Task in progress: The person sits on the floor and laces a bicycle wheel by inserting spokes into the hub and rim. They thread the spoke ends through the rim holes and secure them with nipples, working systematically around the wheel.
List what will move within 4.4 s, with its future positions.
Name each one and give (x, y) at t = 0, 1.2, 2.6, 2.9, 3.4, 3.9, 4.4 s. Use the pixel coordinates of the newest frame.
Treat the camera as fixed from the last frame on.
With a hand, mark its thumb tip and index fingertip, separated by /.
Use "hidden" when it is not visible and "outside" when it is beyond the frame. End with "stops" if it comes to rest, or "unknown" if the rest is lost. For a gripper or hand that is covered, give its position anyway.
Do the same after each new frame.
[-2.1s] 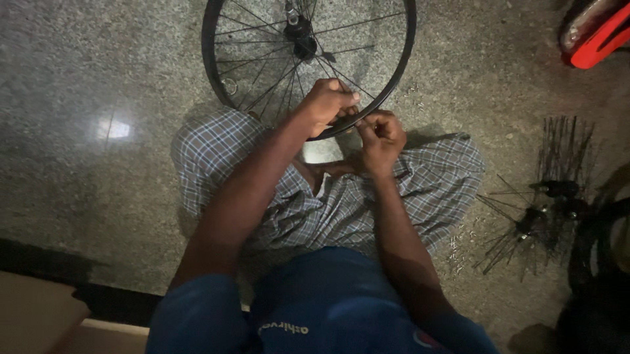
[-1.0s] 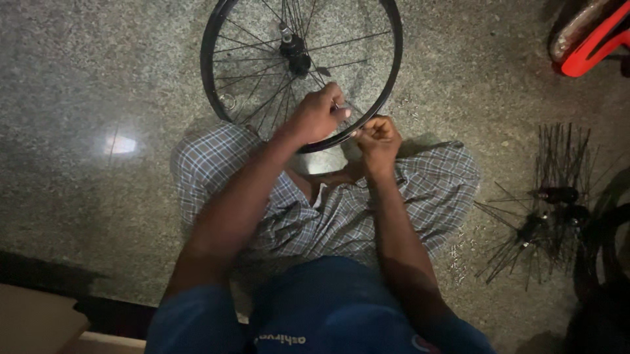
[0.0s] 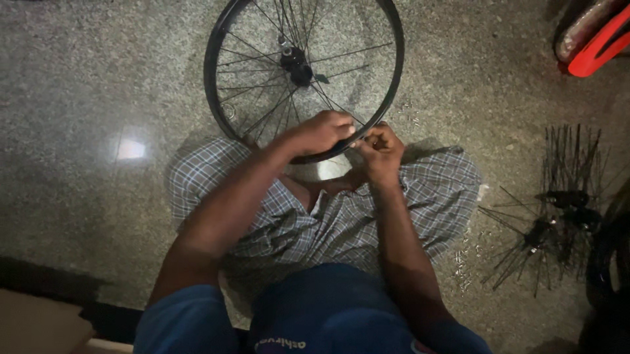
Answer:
black spoked bicycle wheel: (302, 63) (301, 69) (303, 66) (306, 70) (309, 69) (310, 77) (311, 70)
left hand: (355, 130)/(353, 137) (353, 131)/(348, 135) (356, 130)/(348, 138) (357, 134)/(351, 138) (352, 141)/(343, 145) (337, 125)/(340, 131) (348, 131)/(346, 129)
right hand: (355, 142)/(364, 136) (357, 143)/(366, 140) (357, 146)/(366, 141) (358, 148)/(366, 142) (363, 143)/(371, 142) (390, 121)/(386, 118) (406, 122)/(402, 120)

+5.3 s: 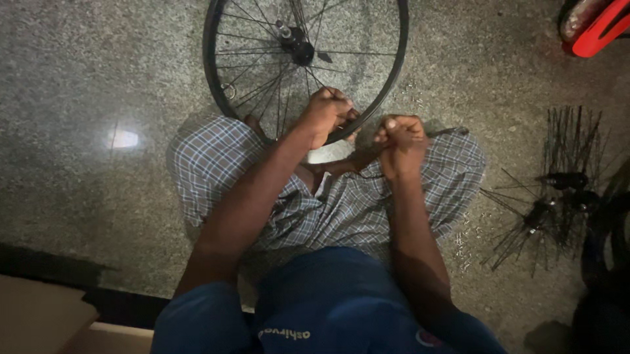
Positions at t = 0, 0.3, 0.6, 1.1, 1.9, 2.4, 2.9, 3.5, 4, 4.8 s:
black spoked bicycle wheel: (304, 45) (303, 45) (302, 46) (300, 45) (303, 42) (302, 40) (305, 42) (306, 40) (295, 28) (304, 34)
left hand: (349, 101)/(344, 99) (350, 101)/(344, 97) (350, 104)/(344, 98) (349, 103)/(344, 100) (351, 113)/(335, 113) (352, 116)/(350, 122) (355, 113)/(350, 120) (355, 112)/(347, 117) (344, 106)/(337, 110) (350, 109)/(347, 112)
right hand: (392, 120)/(394, 120) (375, 125)/(375, 121) (365, 125)/(371, 124) (363, 128)/(364, 128) (358, 127)/(363, 124) (357, 127)/(364, 125) (358, 127)/(363, 124) (359, 127)/(367, 123) (351, 123)/(360, 118) (374, 106)/(383, 91)

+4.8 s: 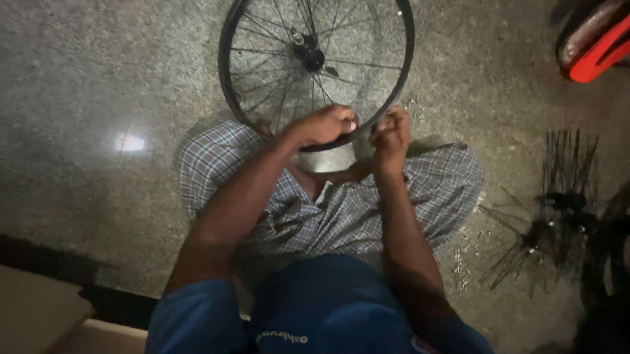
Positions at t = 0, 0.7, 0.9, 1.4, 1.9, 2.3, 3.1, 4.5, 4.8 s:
black spoked bicycle wheel: (314, 53) (324, 56) (325, 56) (326, 52) (324, 45) (322, 43) (305, 31) (308, 57) (305, 53)
left hand: (355, 124)/(352, 127) (348, 144)/(343, 142) (349, 144)/(344, 142) (346, 144)/(341, 143) (334, 139)/(330, 140) (324, 118)/(316, 110) (352, 47)/(348, 30) (346, 136)/(344, 135) (351, 121)/(346, 117)
right hand: (379, 122)/(388, 108) (389, 112)/(393, 108) (387, 112)/(392, 106) (390, 112)/(392, 105) (391, 104)/(384, 114) (388, 100)/(384, 114) (377, 95)/(377, 107) (404, 111)/(399, 117) (402, 121)/(403, 115)

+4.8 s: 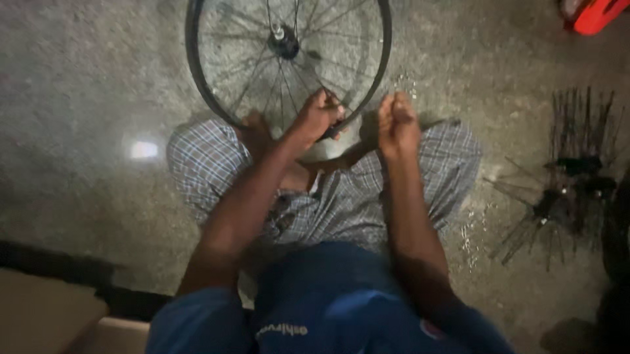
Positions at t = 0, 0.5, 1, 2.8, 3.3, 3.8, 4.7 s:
black spoked bicycle wheel: (287, 41) (287, 45) (303, 47) hidden hidden (316, 41) (316, 42)
left hand: (341, 108)/(336, 105) (341, 106)/(338, 103) (346, 120)/(346, 117) unknown
right hand: (395, 105)/(396, 98) (386, 120)/(384, 112) (351, 95)/(354, 95) (339, 98)/(344, 101) stops

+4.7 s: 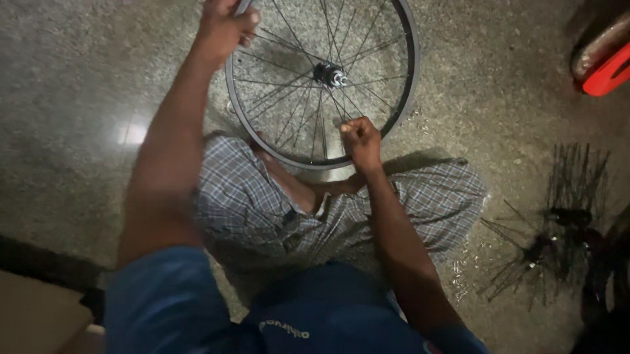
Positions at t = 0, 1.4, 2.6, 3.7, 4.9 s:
black spoked bicycle wheel: (325, 75) (313, 71) (301, 73) (307, 72) (309, 70)
left hand: (256, 21)/(255, 8) (341, 147)/(337, 145) (348, 137)/(344, 133) (345, 148)/(343, 138) (357, 141)/(354, 139)
right hand: (345, 128)/(350, 129) (366, 131)/(369, 130) (351, 161)/(352, 158) (349, 157)/(355, 155) (359, 154)/(361, 154)

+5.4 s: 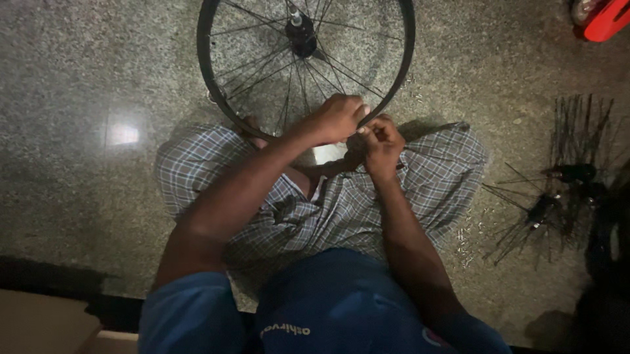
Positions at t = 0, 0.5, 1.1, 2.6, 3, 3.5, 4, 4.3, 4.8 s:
left hand: (367, 109)/(354, 115) (362, 111)/(357, 114) (365, 110)/(357, 110) (354, 123)/(346, 126) (342, 125)/(329, 115) (356, 104)/(346, 97) stops
right hand: (362, 129)/(367, 127) (361, 128)/(366, 127) (428, 102)/(411, 102) (394, 108)/(393, 103) (386, 111)/(386, 108) (374, 121)/(372, 115) (373, 124)/(375, 119) (366, 125)/(370, 121) (366, 123)/(372, 124)

